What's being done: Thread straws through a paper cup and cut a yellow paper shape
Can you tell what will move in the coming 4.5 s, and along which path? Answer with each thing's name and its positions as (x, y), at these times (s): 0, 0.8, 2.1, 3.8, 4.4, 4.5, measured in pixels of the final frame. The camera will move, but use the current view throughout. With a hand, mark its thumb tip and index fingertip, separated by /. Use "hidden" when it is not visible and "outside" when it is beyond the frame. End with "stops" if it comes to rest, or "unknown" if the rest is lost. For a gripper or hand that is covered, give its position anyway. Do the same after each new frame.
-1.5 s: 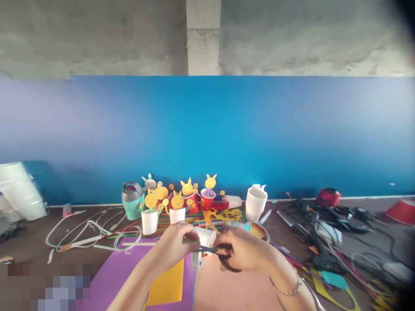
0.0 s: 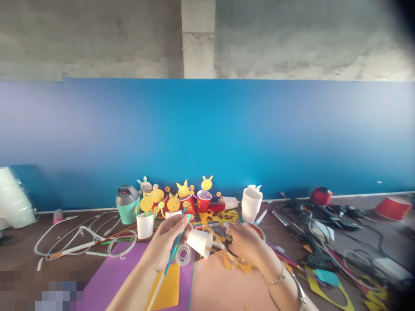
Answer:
black-handled scissors: (224, 248) (211, 228) (219, 216) (217, 212) (222, 210) (222, 211)
bundle of blue, green and white straws: (174, 250) (195, 255) (199, 252) (209, 243) (206, 241) (205, 241)
left hand: (190, 218)/(192, 222) (206, 227)/(203, 237) (204, 233)/(199, 236) (205, 235)/(206, 241) (205, 230)/(201, 237) (204, 230)/(201, 237)
right hand: (233, 242)/(228, 238) (206, 236)/(205, 222) (209, 227)/(213, 215) (209, 223)/(211, 213) (210, 219)/(215, 209) unknown

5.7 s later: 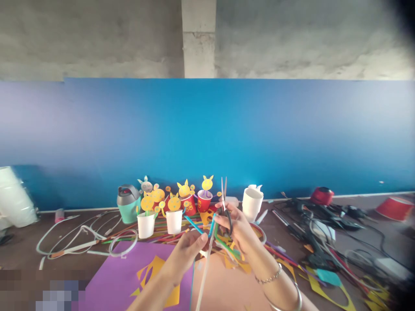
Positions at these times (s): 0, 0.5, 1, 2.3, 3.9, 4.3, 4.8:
black-handled scissors: (224, 207) (217, 219) (217, 216) (220, 212) (231, 248) (208, 262) (204, 291)
bundle of blue, green and white straws: (210, 242) (195, 232) (197, 235) (202, 233) (181, 216) (191, 224) (186, 216)
left hand: (209, 233)/(215, 247) (195, 223)/(198, 225) (199, 227)/(198, 233) (212, 235)/(209, 242) (185, 214)/(184, 213) (198, 224)/(197, 223) (192, 219)/(190, 217)
right hand: (213, 218)/(218, 208) (205, 230)/(210, 212) (204, 229)/(210, 216) (208, 220)/(215, 212) (235, 259)/(232, 247) (210, 279)/(210, 272) (209, 301)/(211, 289)

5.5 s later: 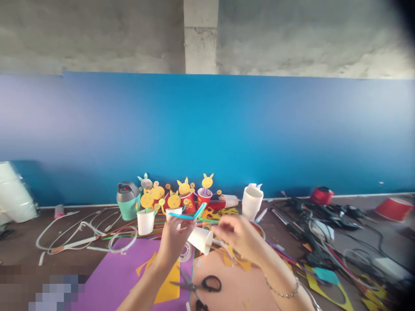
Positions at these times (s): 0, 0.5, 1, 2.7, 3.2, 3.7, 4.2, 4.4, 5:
bundle of blue, green and white straws: (195, 219) (218, 213) (229, 202) (213, 226) (214, 229) (211, 232) (211, 235) (210, 229) (217, 226)
white paper cup: (201, 239) (201, 239) (200, 230) hidden hidden hidden (203, 235) stops
left hand: (193, 222)/(193, 224) (187, 238)/(200, 218) (190, 236)/(205, 222) unknown
right hand: (215, 231)/(219, 238) (228, 208)/(229, 212) (239, 199)/(240, 204) (222, 225)/(218, 227) (225, 227)/(219, 230) (216, 230)/(213, 232) (205, 232)/(203, 238) (207, 231)/(210, 241) (212, 243)/(211, 253)

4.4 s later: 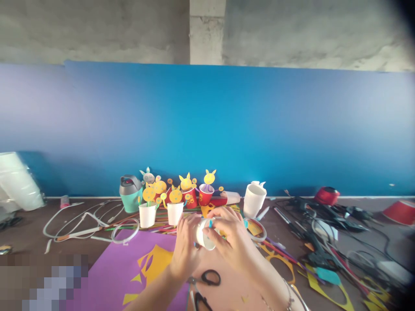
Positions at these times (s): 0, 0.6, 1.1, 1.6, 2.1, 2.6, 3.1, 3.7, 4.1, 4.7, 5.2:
bundle of blue, green and white straws: (211, 225) (218, 223) (213, 234) (208, 232) (221, 246) (220, 234) (212, 228) (210, 228) (198, 217) (199, 212) (209, 222)
white paper cup: (204, 233) (204, 234) (203, 233) (207, 239) (218, 252) (214, 242) (209, 235) (209, 234) (198, 224) (195, 218) (205, 229)
left hand: (202, 234)/(201, 220) (199, 238)/(202, 223) (200, 238)/(202, 221) (208, 240)/(206, 224) (214, 255)/(219, 232) (216, 254)/(216, 230) (205, 241)/(207, 223) (203, 241)/(206, 223) (207, 231)/(198, 217) (203, 224)/(198, 212) (213, 239)/(206, 218)
right hand: (208, 227)/(210, 237) (212, 238)/(212, 248) (213, 236)/(210, 242) (214, 227)/(211, 234) (211, 231)/(211, 234) (220, 211)/(217, 217) (228, 235)/(227, 237) (220, 229)/(217, 230) (220, 221)/(215, 219) (223, 226)/(217, 229) (211, 218)/(213, 217)

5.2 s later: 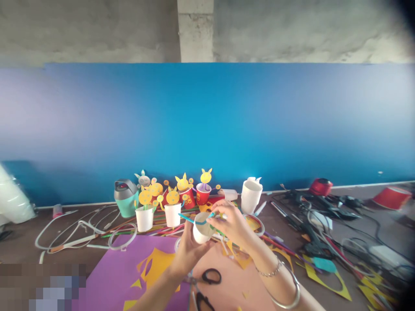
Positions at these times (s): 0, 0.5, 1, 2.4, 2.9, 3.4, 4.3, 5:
bundle of blue, green and white straws: (206, 222) (206, 222) (206, 221) (199, 216) (209, 220) (213, 225) (212, 227) (209, 229)
white paper cup: (203, 229) (204, 231) (207, 227) (203, 224) (208, 229) (212, 233) (209, 235) (209, 236)
left hand: (212, 238)/(203, 218) (200, 231)/(202, 222) (198, 224)/(199, 233) (208, 237)/(204, 223) (211, 247)/(211, 224) (216, 252)/(212, 224) (216, 253)/(216, 229) (217, 260)/(217, 234)
right hand: (209, 218)/(211, 217) (208, 217)/(209, 217) (205, 236)/(206, 206) (222, 219)/(218, 217) (233, 223)/(227, 228) (216, 214)/(218, 218) (214, 219)/(216, 223) (210, 219)/(211, 223)

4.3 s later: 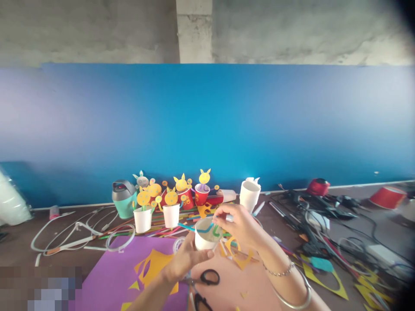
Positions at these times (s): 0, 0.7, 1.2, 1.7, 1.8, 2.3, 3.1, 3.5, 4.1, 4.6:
bundle of blue, green and white straws: (210, 228) (207, 229) (200, 223) (207, 228) (208, 229) (207, 229) (210, 230) (210, 232) (203, 225) (208, 231)
left hand: (214, 254)/(215, 229) (215, 260)/(215, 235) (209, 244)/(210, 231) (215, 257)/(214, 229) (217, 259)/(216, 228) (216, 257)/(217, 228) (218, 260)/(220, 236) (216, 260)/(217, 229) (211, 248)/(212, 227) (224, 253)/(218, 225)
right hand: (212, 219)/(215, 223) (208, 220)/(209, 224) (213, 211)/(211, 210) (213, 225)/(208, 212) (213, 229)/(207, 220) (210, 227)/(206, 228) (216, 229)/(211, 231) (213, 231)/(207, 233) (208, 216)/(203, 213) (208, 218)/(208, 223)

